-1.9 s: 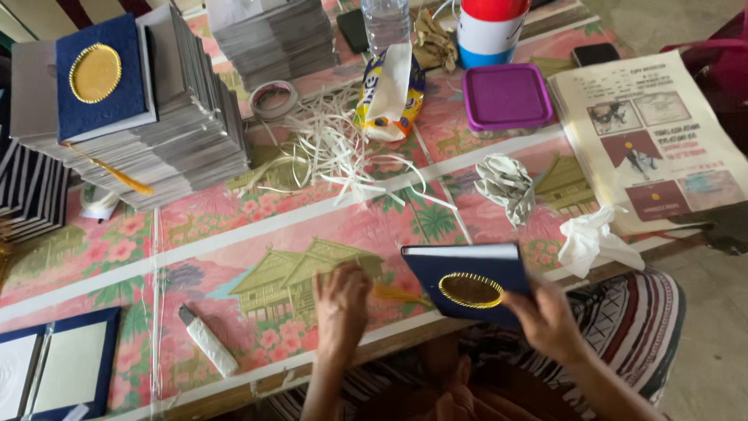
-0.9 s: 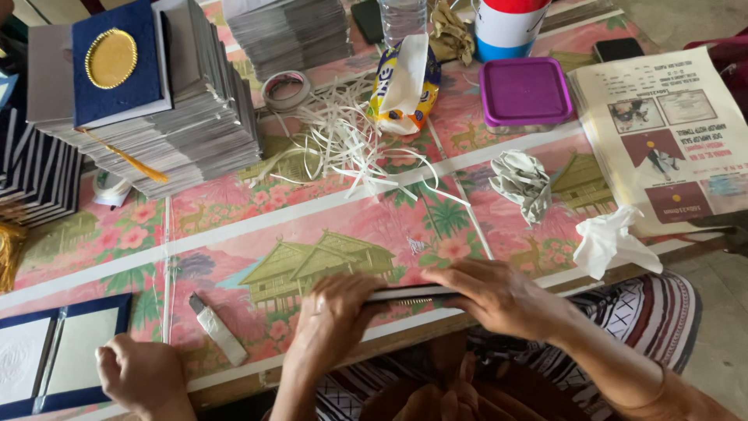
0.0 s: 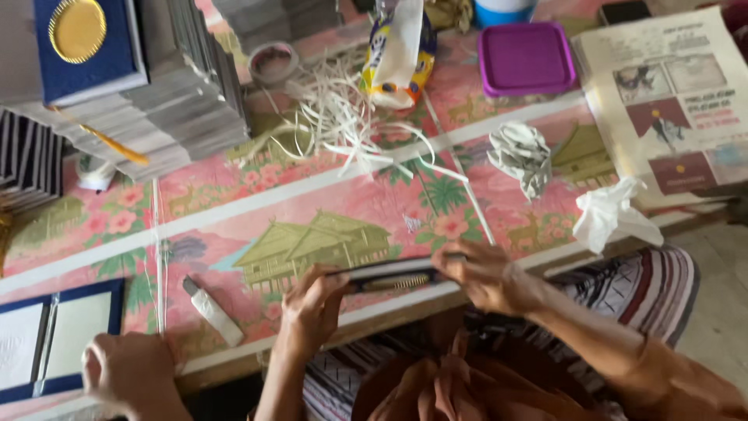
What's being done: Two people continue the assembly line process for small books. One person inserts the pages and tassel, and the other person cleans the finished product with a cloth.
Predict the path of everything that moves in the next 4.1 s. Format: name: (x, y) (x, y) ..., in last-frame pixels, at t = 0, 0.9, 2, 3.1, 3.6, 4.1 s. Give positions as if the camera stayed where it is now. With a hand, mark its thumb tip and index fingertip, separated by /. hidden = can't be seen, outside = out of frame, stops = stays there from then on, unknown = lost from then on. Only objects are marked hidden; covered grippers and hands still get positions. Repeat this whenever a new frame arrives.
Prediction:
navy book with gold oval and tassel: (392, 276) (364, 282) (348, 273) (342, 274) (343, 278) (342, 282)
left hand: (340, 283)/(346, 279) (310, 303)/(295, 298) (291, 281)/(273, 268) (291, 279)/(273, 265) (232, 347)/(232, 333) (223, 338)/(229, 335)
right hand: (443, 275)/(438, 266) (451, 262)/(441, 268) (446, 288)/(432, 285) (448, 287)/(453, 291) (460, 294)/(465, 302) (456, 305)/(442, 279)

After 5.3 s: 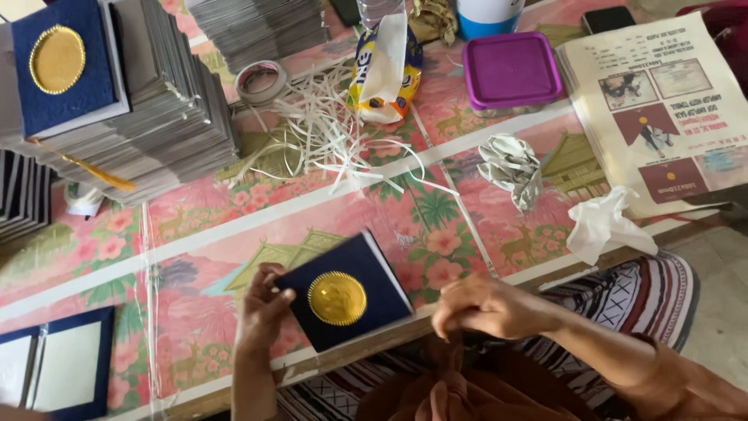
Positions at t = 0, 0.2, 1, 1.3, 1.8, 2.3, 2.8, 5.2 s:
navy book with gold oval and tassel: (340, 294) (338, 294) (366, 303) (390, 303) (412, 306) (407, 305) (403, 287) (347, 277)
left hand: (295, 293)/(284, 278) (290, 292)/(279, 277) (303, 316)/(285, 306) (339, 311)/(334, 302) (339, 338)/(349, 330) (342, 338)/(345, 324) (363, 306)/(360, 283) outside
right hand: (437, 323)/(441, 335) (471, 300)/(477, 311) (448, 327)/(434, 268) (453, 312)/(455, 271) (491, 300)/(486, 295) (495, 301)/(480, 291) (462, 267)/(453, 263) (505, 201)/(494, 174)

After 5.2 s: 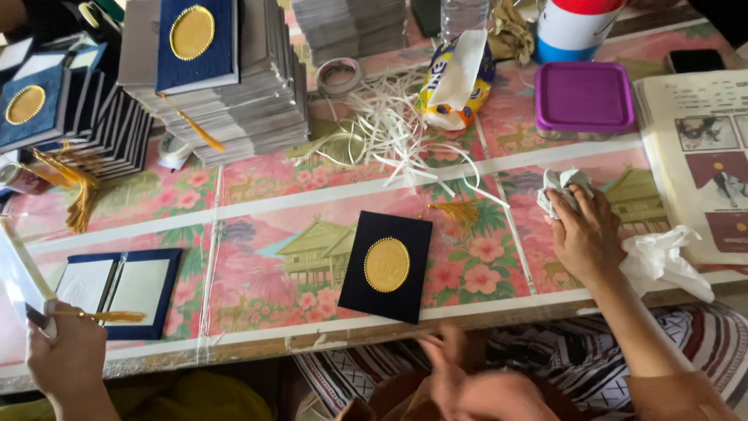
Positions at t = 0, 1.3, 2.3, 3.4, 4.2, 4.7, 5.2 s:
crumpled grey cloth: (565, 193) (410, 244) (421, 224) (399, 219) (393, 221) (436, 292) (425, 269)
left hand: (29, 320)/(38, 309) (377, 249)/(366, 231) (385, 245)/(364, 226) stops
right hand: (557, 221)/(550, 192) (401, 237)/(409, 229) (404, 243)/(401, 229) (393, 225)/(390, 214) (391, 228)/(389, 218) (431, 290)/(425, 283) (415, 269)/(415, 264)

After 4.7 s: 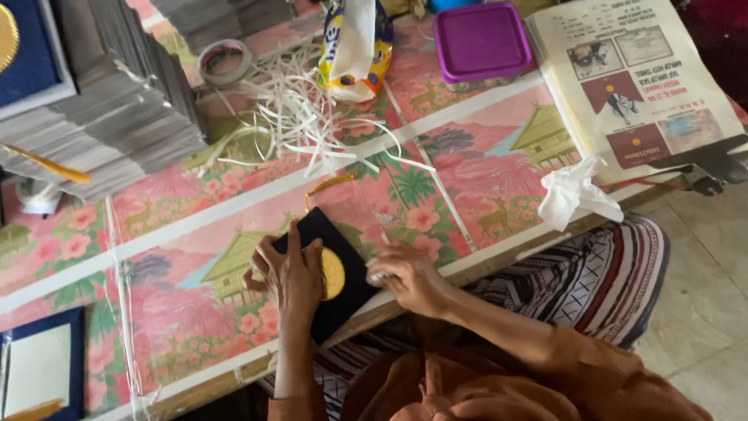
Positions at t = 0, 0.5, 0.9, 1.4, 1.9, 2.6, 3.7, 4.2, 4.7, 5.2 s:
navy book with gold oval and tassel: (326, 275) (325, 272) (324, 277) (321, 274) (308, 292) (284, 280) (289, 285) (292, 267) (288, 286) (283, 277)
crumpled grey cloth: (378, 275) (362, 254) (317, 205) (417, 306) (441, 242) (387, 301) (228, 251) (288, 348) (204, 227) (320, 382)
left hand: (320, 241)/(293, 227) (321, 240)/(293, 226) (321, 242)/(293, 227) (331, 255)/(289, 229) (334, 348)/(313, 303) (312, 307)/(270, 296) (316, 308)/(280, 304) (113, 374)/(95, 377) (121, 363)/(110, 364) (314, 304)/(277, 298)
right hand: (372, 275)/(364, 270) (351, 257)/(350, 252) (310, 208)/(308, 202) (395, 301)/(398, 295) (429, 245)/(432, 239) (376, 297)/(371, 288) (240, 246)/(239, 258) (307, 356)/(285, 367) (226, 225)/(211, 230) (332, 395)/(344, 391)

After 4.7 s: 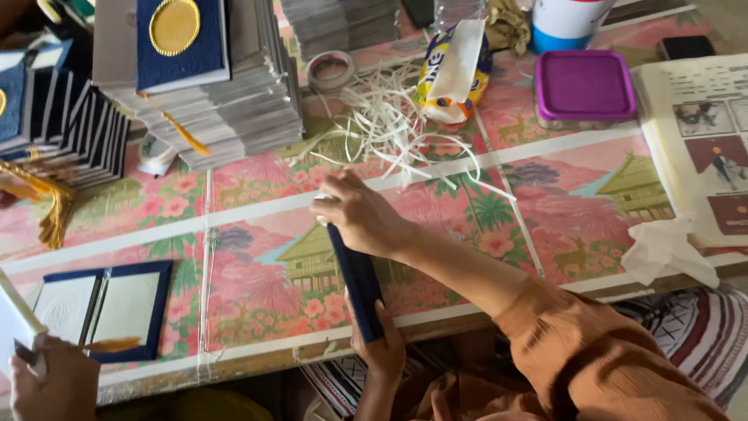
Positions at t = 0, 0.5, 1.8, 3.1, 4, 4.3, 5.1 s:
navy book with gold oval and tassel: (356, 281) (365, 270) (368, 264) (430, 231) (420, 255) (419, 259) (434, 269)
crumpled grey cloth: (324, 209) (407, 371) (365, 269) (600, 218) stops
left hand: (209, 315)/(197, 313) (388, 302)/(357, 288) (382, 303)/(381, 288) (416, 268)/(388, 230) (383, 251)/(379, 243) (366, 263)/(369, 264) (383, 287)/(383, 280)
right hand: (331, 212)/(320, 213) (421, 387)/(424, 387) (368, 274)/(365, 279) (462, 259)/(480, 233) (441, 242)/(452, 205) (439, 245)/(453, 206) (449, 179)/(448, 175)

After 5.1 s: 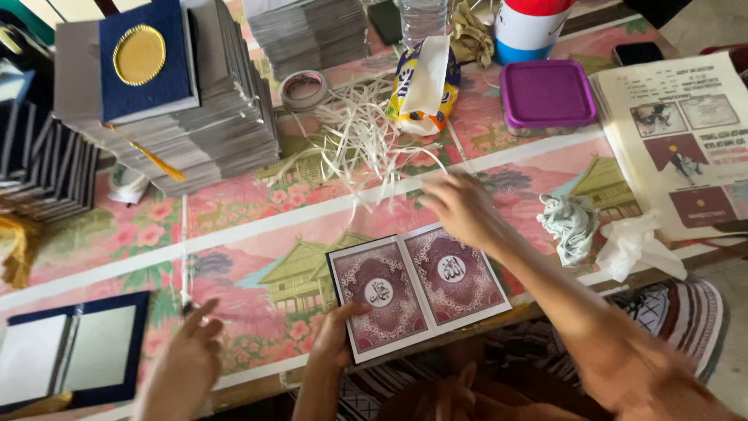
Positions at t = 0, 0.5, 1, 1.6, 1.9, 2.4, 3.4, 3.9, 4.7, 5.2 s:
navy book with gold oval and tassel: (417, 287) (419, 293) (418, 295) (420, 298) (419, 297) (413, 295) (420, 294) (421, 298) (426, 200) (435, 174)
left hand: (368, 309)/(367, 301) (362, 314)/(366, 314) (359, 318)/(366, 316) (365, 316)/(359, 306) (365, 316)/(356, 305) (362, 314)/(365, 313) (378, 313)/(370, 298) (378, 311)/(350, 301) (392, 222)/(378, 216) (382, 218)/(351, 186)
right hand: (424, 197)/(423, 193) (504, 330)/(511, 308) (502, 335)/(498, 329) (444, 243)/(455, 222) (446, 246)/(453, 222) (447, 302)/(431, 272) (414, 273)/(419, 302) (445, 227)/(445, 219) (497, 212)/(497, 185) (499, 192)/(504, 170)

